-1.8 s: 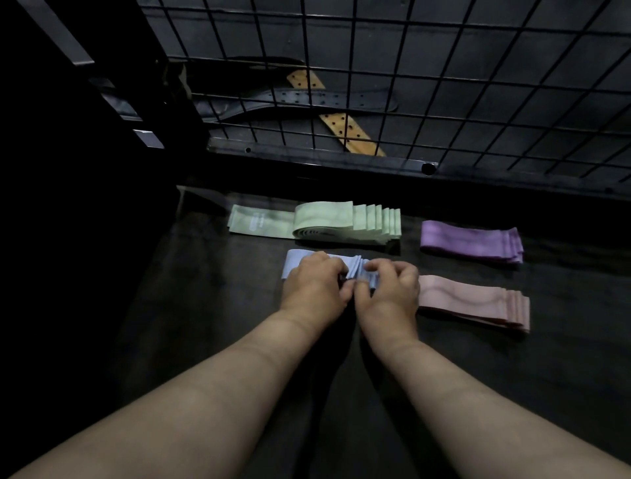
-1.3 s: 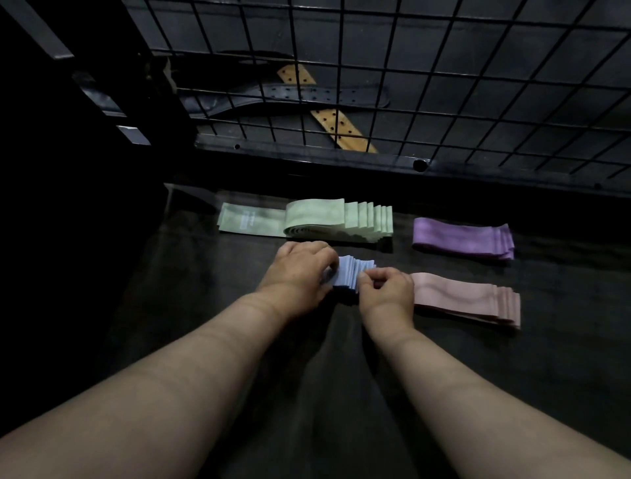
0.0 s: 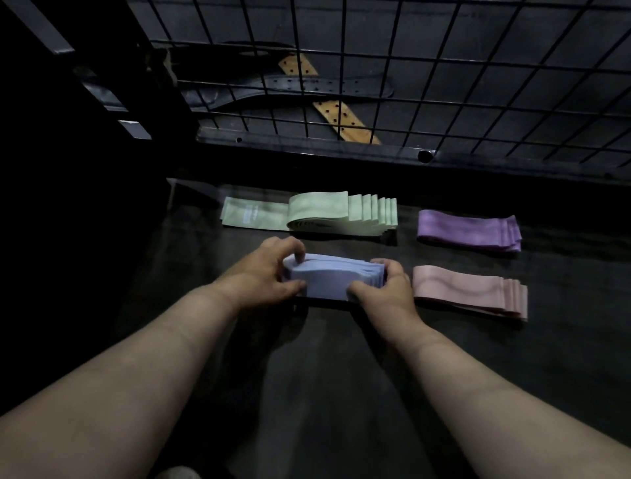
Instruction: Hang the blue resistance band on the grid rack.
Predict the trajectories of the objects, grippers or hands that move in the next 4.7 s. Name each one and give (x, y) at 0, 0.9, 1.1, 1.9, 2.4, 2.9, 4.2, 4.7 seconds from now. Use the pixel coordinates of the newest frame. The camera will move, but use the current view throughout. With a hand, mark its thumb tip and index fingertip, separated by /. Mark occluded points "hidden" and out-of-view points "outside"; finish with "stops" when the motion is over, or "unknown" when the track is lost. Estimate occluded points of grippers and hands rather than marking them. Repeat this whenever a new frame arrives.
stack of blue resistance bands: (332, 277) (331, 283) (332, 284) (332, 284) (331, 283) (333, 283) (336, 287) (353, 315)
left hand: (303, 285)/(300, 263) (291, 323)/(297, 300) (293, 321)/(295, 296) (288, 322)/(286, 299) (281, 325)/(285, 296) (283, 324)/(286, 296) (295, 323)/(295, 302) (323, 329)/(313, 308)
right hand: (349, 288)/(365, 266) (334, 318)/(367, 254) (340, 311)/(365, 258) (348, 326)/(365, 308) (355, 320)/(365, 307) (355, 322)/(359, 301) (361, 339)/(371, 325) (396, 344)/(412, 336)

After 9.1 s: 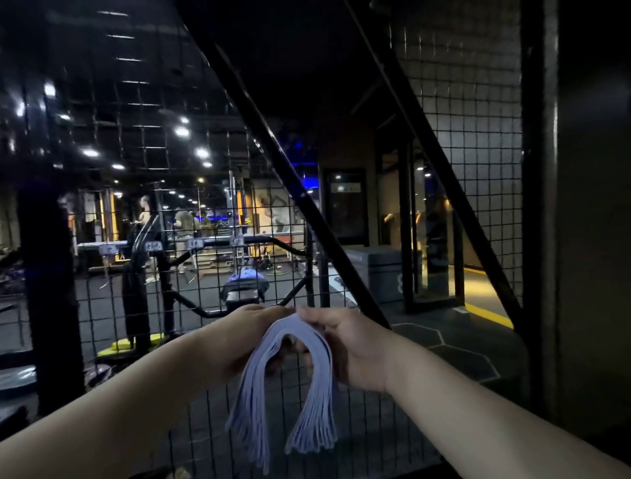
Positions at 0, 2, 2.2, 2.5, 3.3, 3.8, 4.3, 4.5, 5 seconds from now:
stack of blue resistance bands: (291, 326) (229, 276) (224, 274) (217, 272) (235, 293) (226, 290) (236, 261) (237, 252) (236, 262)
left hand: (294, 314)/(301, 336) (228, 285)/(229, 272) (211, 293)/(220, 284) (209, 291)/(216, 283) (232, 285)/(236, 298) (224, 283)/(233, 291) (232, 258)/(238, 263) (231, 255)/(234, 259) (230, 259)/(238, 264)
right hand: (293, 311)/(278, 336) (227, 267)/(221, 282) (223, 264)/(216, 283) (213, 263)/(210, 281) (226, 282)/(225, 299) (224, 278)/(222, 297) (240, 256)/(236, 267) (242, 250)/(237, 263) (241, 260)/(238, 271)

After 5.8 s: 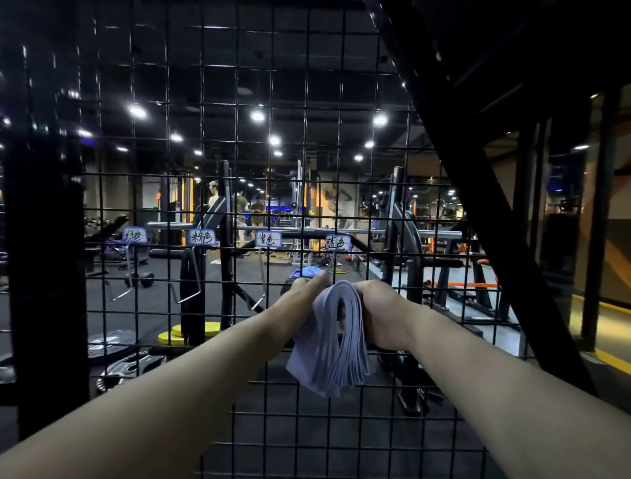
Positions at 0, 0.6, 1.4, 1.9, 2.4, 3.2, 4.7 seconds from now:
left hand: (334, 273)/(328, 289) (336, 298)/(331, 289) (335, 293)/(337, 290) (333, 297)/(335, 283) (337, 300)/(340, 285) (323, 295)/(330, 281) (328, 307)/(328, 283)
right hand: (338, 291)/(320, 305) (325, 303)/(325, 305) (330, 288)/(331, 290) (333, 299)/(347, 284) (338, 300)/(344, 292) (337, 296)/(336, 297) (331, 316)/(334, 291)

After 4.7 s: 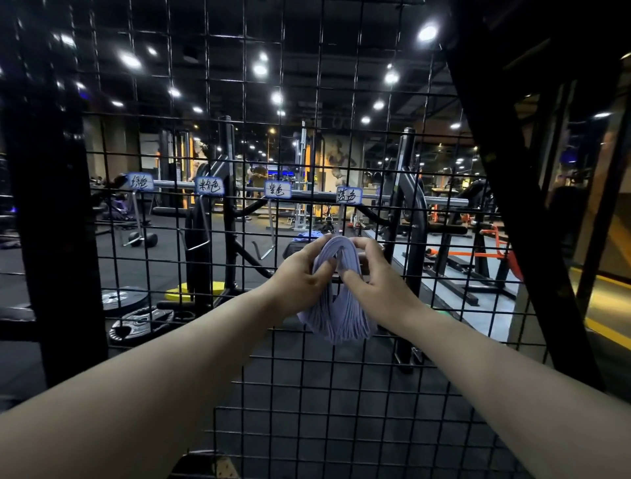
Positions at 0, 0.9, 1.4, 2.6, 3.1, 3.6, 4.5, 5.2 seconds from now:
stack of blue resistance bands: (338, 257) (339, 256) (336, 257) (338, 266) (333, 263) (337, 266) (336, 270) (336, 272)
left hand: (338, 258)/(338, 236) (335, 257)/(334, 236) (329, 282)/(325, 253) (329, 244)/(336, 241) (329, 258)/(334, 247) (333, 281)/(331, 246) (326, 298)/(335, 298) (333, 311)/(341, 313)
right hand: (341, 266)/(344, 243) (344, 300)/(349, 245) (336, 287)/(354, 251) (349, 251)/(349, 249) (334, 265)/(350, 240) (332, 290)/(352, 245) (340, 321)/(352, 285) (336, 327)/(351, 314)

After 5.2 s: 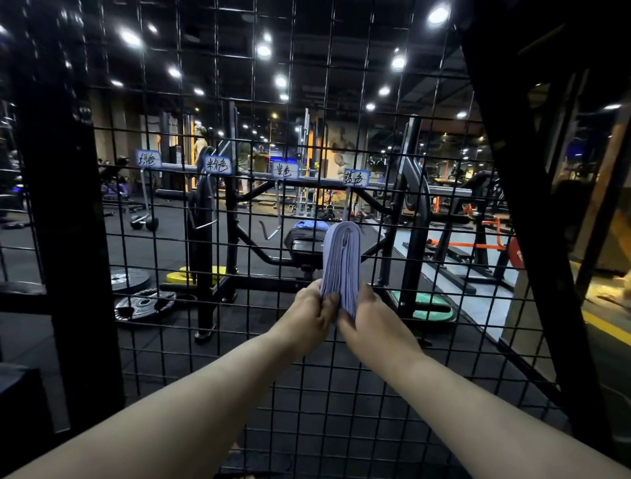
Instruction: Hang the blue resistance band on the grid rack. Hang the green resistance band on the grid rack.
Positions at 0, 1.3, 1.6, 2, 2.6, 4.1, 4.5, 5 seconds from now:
stack of blue resistance bands: (342, 252) (329, 339) hidden hidden hidden hidden hidden hidden
left hand: (337, 291)/(345, 293) outside outside outside outside outside outside outside
right hand: (339, 306)/(354, 295) outside outside outside outside outside outside outside

